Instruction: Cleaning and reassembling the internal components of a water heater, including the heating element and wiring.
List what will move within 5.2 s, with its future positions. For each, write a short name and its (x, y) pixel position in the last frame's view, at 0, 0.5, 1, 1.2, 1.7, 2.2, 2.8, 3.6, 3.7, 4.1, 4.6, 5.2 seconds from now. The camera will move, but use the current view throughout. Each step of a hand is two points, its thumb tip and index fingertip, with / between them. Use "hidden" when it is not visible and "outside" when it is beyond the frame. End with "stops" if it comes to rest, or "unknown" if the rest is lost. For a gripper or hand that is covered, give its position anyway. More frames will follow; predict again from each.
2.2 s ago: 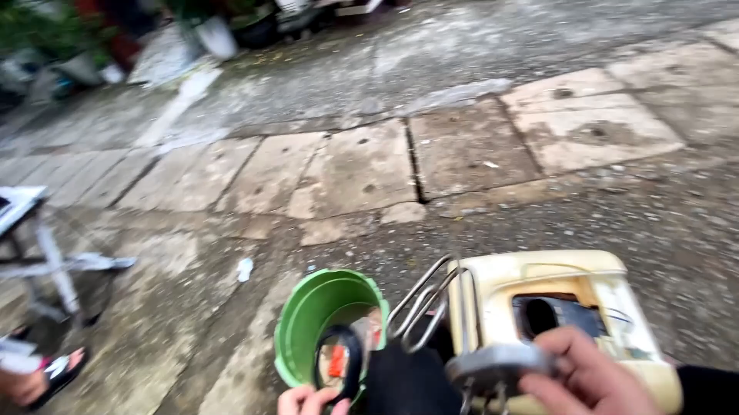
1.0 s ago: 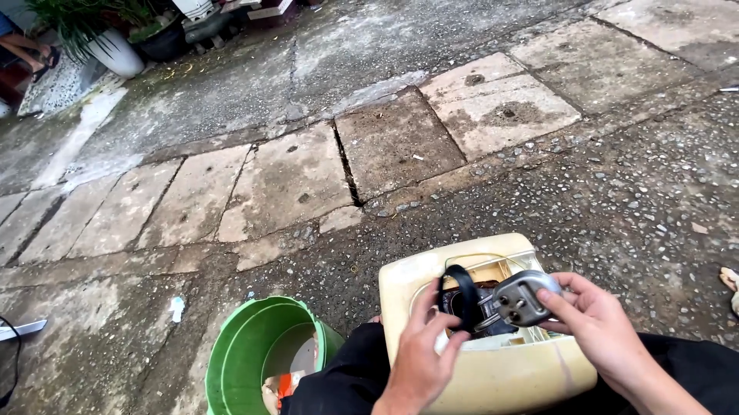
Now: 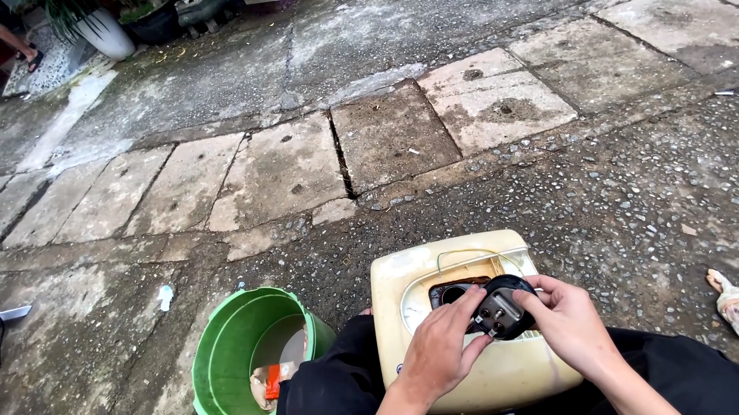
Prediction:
metal heating element with oval flange: (499, 311) (488, 308) (487, 303) (487, 309) (458, 296) (463, 318) (469, 328) (467, 306) (466, 305) (461, 306) stops
black rubber gasket ring: (507, 305) (494, 301) (489, 300) (489, 305) (465, 308) (483, 343) (486, 354) (468, 301) (463, 299) (462, 301) (464, 300) (458, 303)
left hand: (489, 342)/(481, 291) (478, 341)/(467, 286) (466, 323)/(460, 283) (471, 334)/(463, 290) (448, 333)/(440, 306) (468, 352)/(461, 349) (474, 371)/(462, 350) (458, 324)/(441, 309) (453, 326)/(440, 315) (444, 313)/(438, 298) (451, 324)/(441, 287) (447, 316)/(446, 305)
right hand: (522, 299)/(509, 288) (513, 302)/(499, 283) (515, 288)/(499, 276) (509, 291)/(497, 286) (478, 308)/(467, 303) (502, 353)/(499, 346) (501, 365)/(501, 356) (474, 301)/(471, 299) (473, 296)/(471, 293) (468, 292)/(470, 285) (468, 300)/(483, 298) (467, 300)/(483, 300)

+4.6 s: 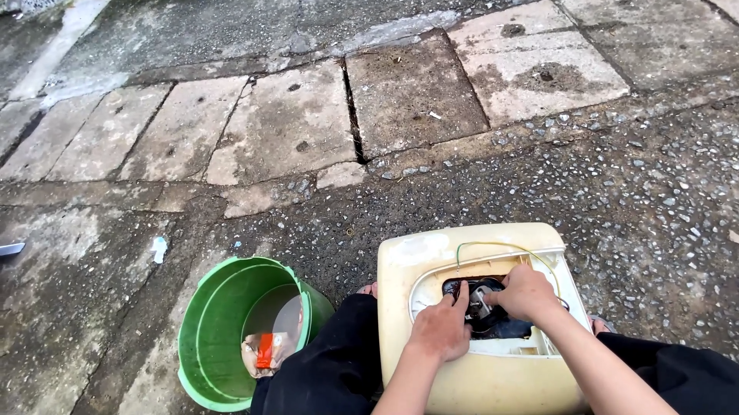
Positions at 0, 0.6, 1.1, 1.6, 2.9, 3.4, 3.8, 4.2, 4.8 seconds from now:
left hand: (467, 327)/(461, 283) (464, 317)/(464, 305) (468, 319)/(470, 302) (467, 316)/(466, 305) (465, 320)/(466, 329) (468, 316)/(467, 331) (468, 323)/(471, 331) (477, 321)/(477, 331) (478, 325)/(478, 331)
right hand: (490, 302)/(506, 301) (489, 303)/(507, 305) (494, 304)/(508, 311) (493, 310)/(500, 313) (485, 312)/(478, 289) (484, 315)/(476, 293) (493, 297)/(489, 289) (494, 314)/(495, 280) (493, 308)/(498, 281)

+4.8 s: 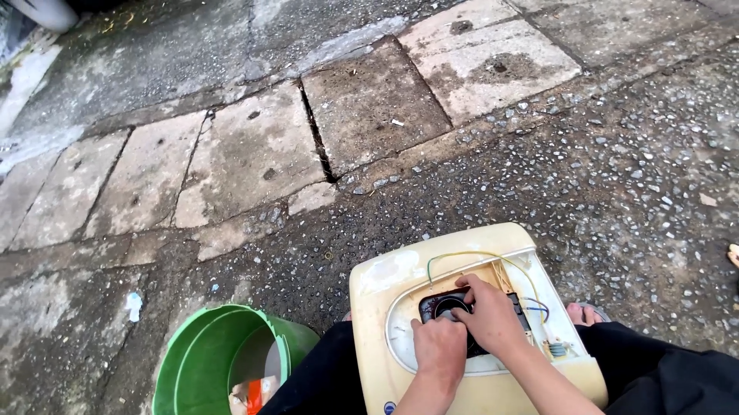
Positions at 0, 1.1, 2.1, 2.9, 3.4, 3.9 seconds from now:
metal heating element with oval flange: (450, 315) (467, 317) (454, 321) (448, 319) (442, 318) (442, 317)
black rubber gasket ring: (450, 310) (464, 315) (454, 315) (448, 317) (442, 315) (442, 314)
left hand: (449, 335)/(449, 341) (454, 320)/(445, 326) (446, 317)/(431, 320) (440, 322)/(421, 321) (430, 340)/(427, 348) (435, 338)/(433, 345)
right hand: (459, 317)/(460, 288) (478, 335)/(474, 331) (466, 339)/(465, 338) (460, 338)/(457, 331) (458, 338)/(461, 337) (456, 337)/(464, 337)

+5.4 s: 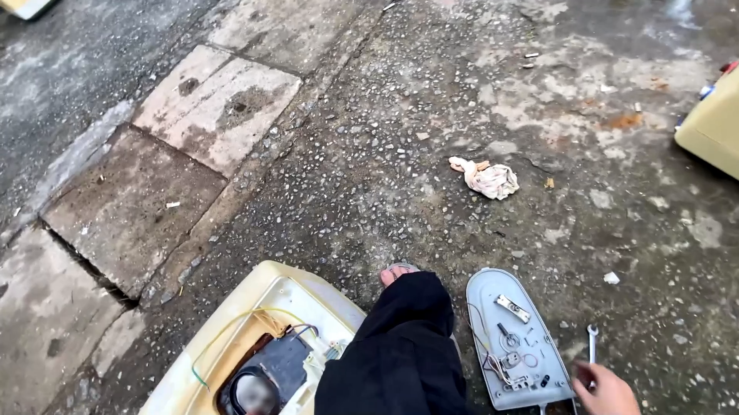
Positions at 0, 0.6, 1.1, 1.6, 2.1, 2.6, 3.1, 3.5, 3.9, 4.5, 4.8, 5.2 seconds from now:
metal heating element with oval flange: hidden (258, 410) (248, 413) (241, 414) (234, 412) (233, 414) outside outside stops
black rubber gasket ring: hidden (254, 410) (245, 412) (239, 412) (231, 409) (230, 412) (229, 412) (228, 414) stops
small metal clamp bracket: (513, 308) (508, 295) (416, 208) (230, 391) (237, 413) outside outside stops
right hand: (577, 380)/(581, 365) (514, 310)/(517, 298) (417, 231)/(409, 208) (241, 403)/(226, 388) outside/(234, 407) outside/(231, 414) outside outside outside outside outside/(233, 414) outside/(234, 411)

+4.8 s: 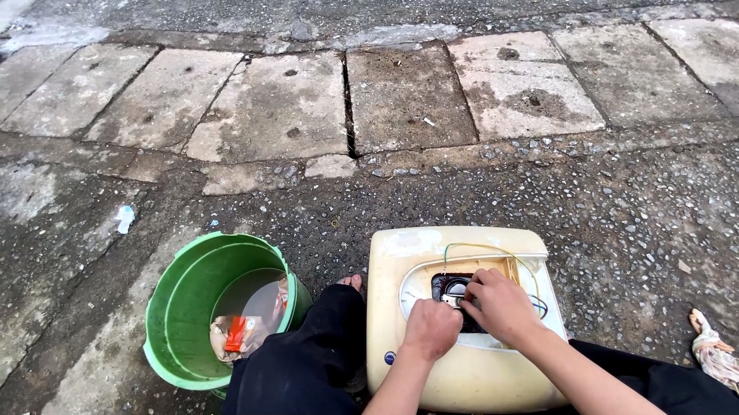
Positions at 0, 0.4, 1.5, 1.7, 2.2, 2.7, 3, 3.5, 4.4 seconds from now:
right hand: (468, 302)/(473, 300) (473, 300)/(477, 300) (481, 304)/(473, 301) (481, 303)/(481, 301) (487, 306)/(483, 302) (476, 305)/(477, 300) (478, 306)/(476, 304) (482, 311)/(473, 300) (471, 306)/(478, 306)

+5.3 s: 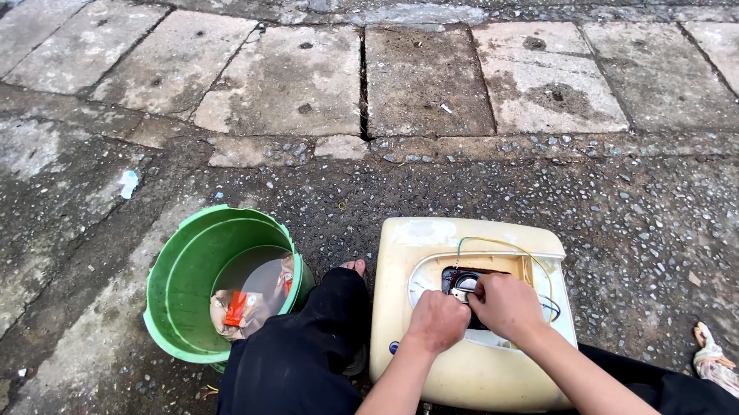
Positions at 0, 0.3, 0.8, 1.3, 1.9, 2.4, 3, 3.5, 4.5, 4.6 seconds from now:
right hand: (475, 298)/(486, 302) (482, 284)/(491, 296) (492, 314)/(489, 317) (492, 313)/(486, 306) (491, 314)/(483, 301) (488, 315)/(487, 310) (480, 317)/(481, 302) (475, 315)/(488, 304) (475, 301)/(487, 305) (473, 299)/(488, 302)

